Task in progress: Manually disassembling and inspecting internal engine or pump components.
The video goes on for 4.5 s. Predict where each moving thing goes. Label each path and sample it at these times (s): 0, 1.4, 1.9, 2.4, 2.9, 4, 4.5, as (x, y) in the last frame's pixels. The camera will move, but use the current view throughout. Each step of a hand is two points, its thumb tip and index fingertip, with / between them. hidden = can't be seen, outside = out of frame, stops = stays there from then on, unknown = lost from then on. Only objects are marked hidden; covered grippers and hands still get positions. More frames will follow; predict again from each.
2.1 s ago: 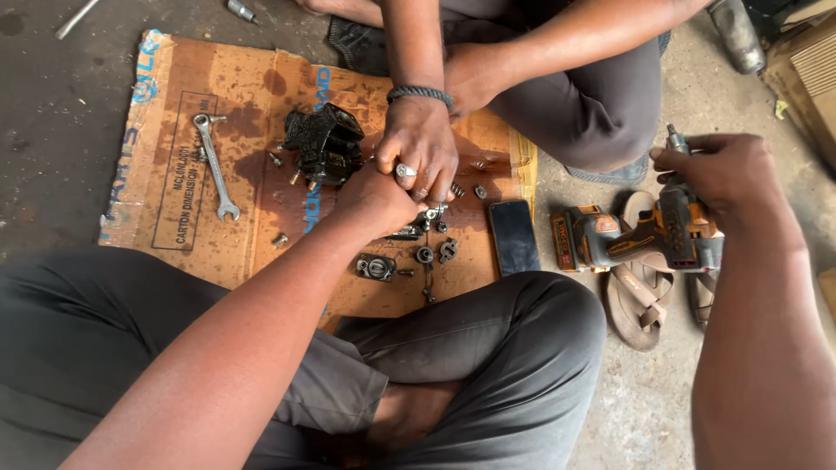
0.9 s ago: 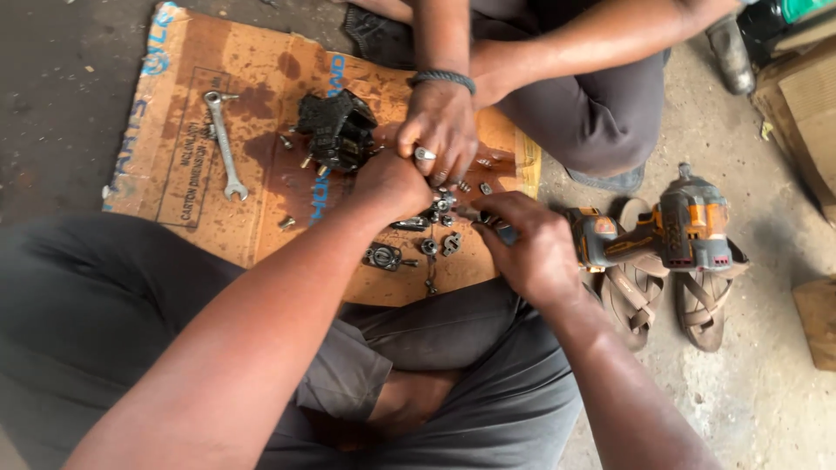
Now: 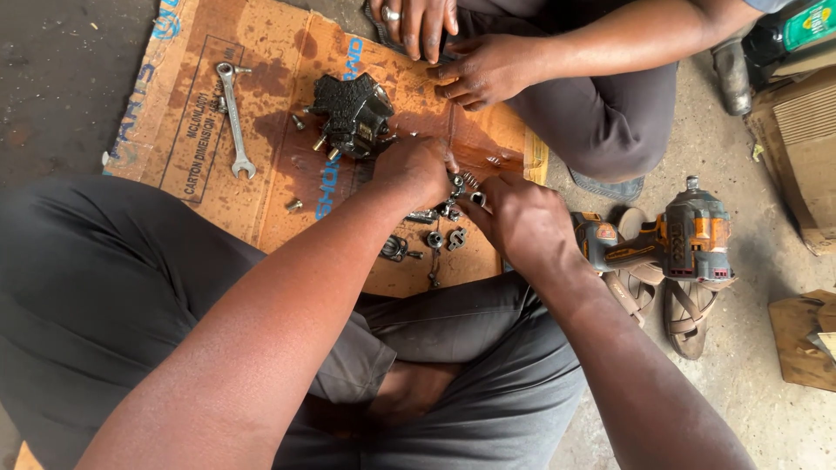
steel socket bit: (475, 197) (477, 198) (477, 196) (471, 200) (474, 199) (485, 183) (484, 180)
right hand: (466, 204)/(487, 199) (463, 201)/(492, 196) (461, 198)/(469, 182) (465, 208)/(466, 186) (464, 206)/(468, 189) (482, 192)/(483, 171) (476, 178)/(480, 164)

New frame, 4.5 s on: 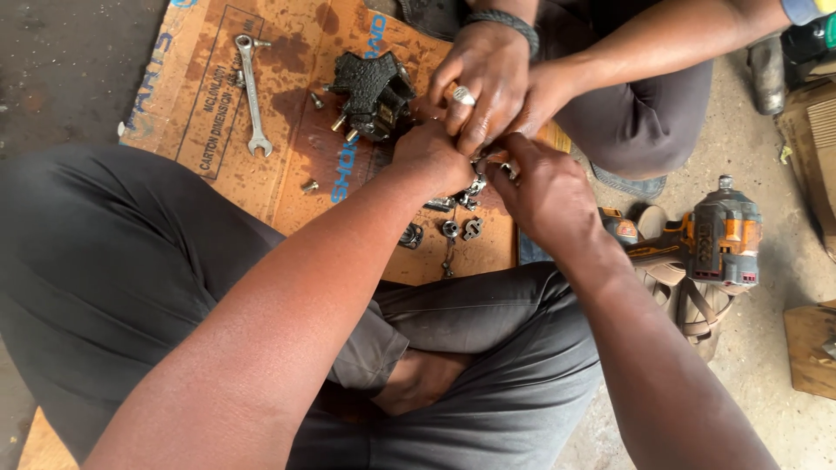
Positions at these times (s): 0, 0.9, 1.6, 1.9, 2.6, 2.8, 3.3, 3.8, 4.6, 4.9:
steel socket bit: (504, 168) (503, 167) (526, 162) (482, 161) (470, 166) (464, 150) (465, 158) (469, 148) (465, 161) (476, 152)
black pump body with metal cover plate: (462, 185) (462, 185) (461, 173) (452, 172) stops
left hand: (461, 171)/(449, 153) (478, 176)/(444, 154) (474, 172)/(447, 137) (475, 171)/(447, 146) (472, 171)/(449, 151) (470, 170)/(451, 155) (465, 175)/(449, 130) (467, 171)/(446, 139) stops
right hand: (497, 166)/(501, 152) (489, 171)/(489, 159) (508, 157)/(516, 144) (483, 171)/(480, 146) (472, 171)/(459, 155) (456, 158)/(457, 141) (448, 172)/(458, 143) (458, 147)/(473, 143) (440, 170)/(457, 138) (457, 144)/(473, 146)

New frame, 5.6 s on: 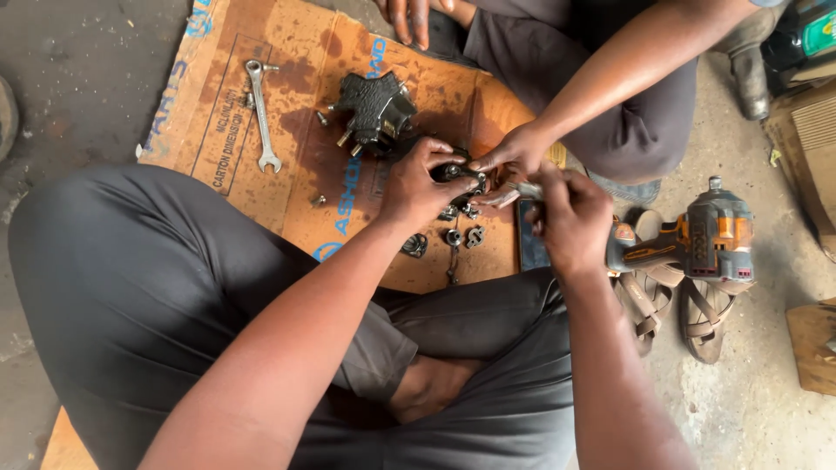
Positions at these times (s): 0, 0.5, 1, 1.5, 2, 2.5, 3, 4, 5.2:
orange and grey cordless impact wrench: (687, 243) (687, 243) (687, 243) (687, 243) (687, 243) (687, 243) (687, 243) (687, 243) (752, 271)
steel socket bit: (526, 189) (578, 206) (580, 201) (574, 198) (542, 198) (488, 192) (458, 180) hidden (462, 179)
small metal fitting: (451, 277) (452, 279) (471, 243) (451, 195) (442, 192) (454, 186) (434, 195) (442, 193) hidden
left hand: (473, 184)/(450, 152) (438, 269)/(448, 265) (462, 244)/(468, 228) (462, 192)/(460, 182) (460, 195)/(453, 184) (458, 194)/(449, 173) (458, 191)/(447, 179) (462, 194)/(454, 175) (462, 190)/(475, 180)
right hand: (539, 168)/(532, 185) (605, 191)/(581, 199) (605, 189)/(580, 197) (600, 185)/(576, 196) (545, 196)/(551, 193) (485, 202)/(482, 178) (458, 190)/(464, 173) (458, 177)/(474, 169) (712, 249)/(715, 253)

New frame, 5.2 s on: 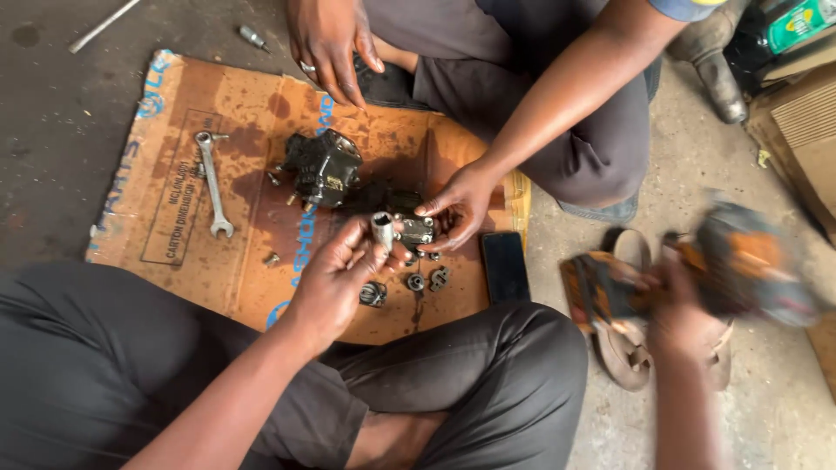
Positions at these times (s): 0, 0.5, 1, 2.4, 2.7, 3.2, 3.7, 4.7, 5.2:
orange and grey cordless impact wrench: (712, 274) (660, 351) (588, 457) outside (573, 455) (475, 298) (469, 282) (474, 264) (464, 260)
steel socket bit: (381, 231) (442, 329) (406, 391) (454, 400) (458, 383) (416, 235) hidden hidden hidden
left hand: (382, 242)/(397, 229) (428, 348)/(449, 332) (396, 407)/(415, 376) (411, 401)/(448, 378) (444, 393)/(468, 370) (432, 242)/(435, 236) (429, 228)/(443, 226) (422, 220)/(460, 215) (422, 217)/(463, 215)

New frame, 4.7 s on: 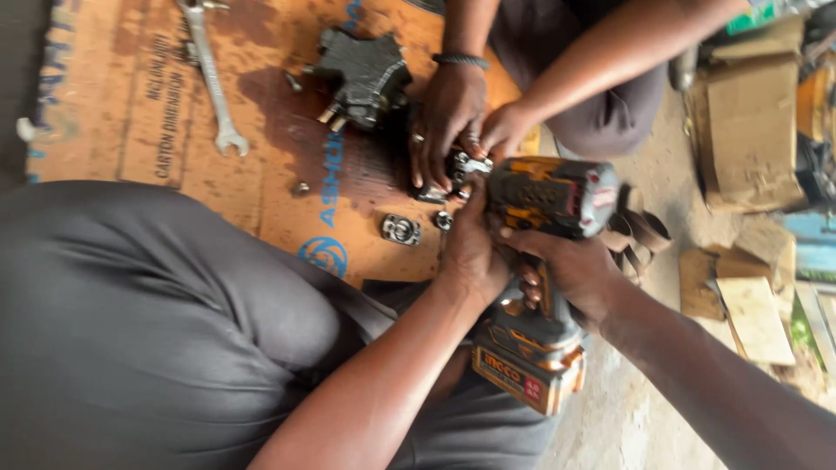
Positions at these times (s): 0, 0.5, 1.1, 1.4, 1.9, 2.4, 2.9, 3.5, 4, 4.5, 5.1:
orange and grey cordless impact wrench: (549, 244) (547, 241) (571, 230) (568, 225) (562, 223) (561, 222) (575, 219) (542, 230) (543, 219) (537, 183) (537, 182)
left hand: (472, 177)/(515, 180) (470, 173)/(519, 181) (499, 166)/(527, 172) (499, 161)/(522, 168) (496, 156)/(517, 172) (492, 157)/(533, 169) (504, 161)/(530, 168) (467, 158)/(508, 165) (471, 171)/(487, 170) (461, 182)/(475, 182) (449, 174)/(476, 170)
right hand: (506, 239)/(507, 230) (505, 233)/(503, 233) (542, 214)/(530, 207) (540, 213)/(530, 208) (532, 216)/(524, 213) (528, 217)/(527, 216) (544, 212)/(537, 207) (506, 225)/(501, 217) (504, 228)/(505, 212) (521, 222)/(509, 189) (547, 221)/(515, 158)

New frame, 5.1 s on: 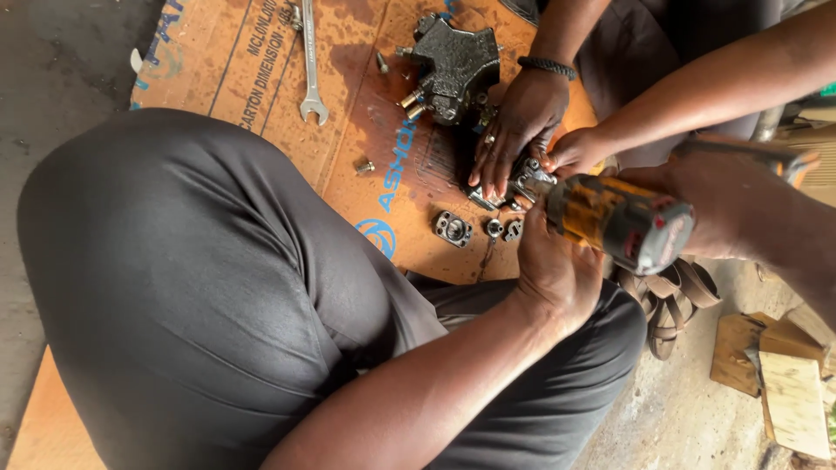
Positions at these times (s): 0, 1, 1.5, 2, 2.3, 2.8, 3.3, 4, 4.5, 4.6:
orange and grey cordless impact wrench: (634, 217) (644, 204) (640, 198) (632, 199) (632, 192) (631, 193) (689, 208) (641, 233) (636, 223) (636, 228)
steel socket bit: (533, 192) (547, 190) hidden hidden hidden hidden (573, 172) (561, 200) (553, 197) (554, 202)
left hand: (557, 188)/(588, 190) (558, 188)/(587, 182) (556, 172)/(587, 171) (551, 170)/(580, 165) (550, 164)/(577, 165) (543, 167)/(576, 163) (581, 175)/(621, 188) (560, 200)/(589, 206) (555, 191)/(587, 196) (553, 194)/(585, 197)
right hand: (637, 256)/(614, 188) (659, 250)/(629, 176) (621, 236)/(612, 201) (630, 234)/(633, 211) (631, 227)/(635, 206) (622, 235)/(618, 209) (656, 238)/(634, 210) (627, 270)/(625, 228) (634, 260)/(632, 240) (644, 266)/(630, 237)

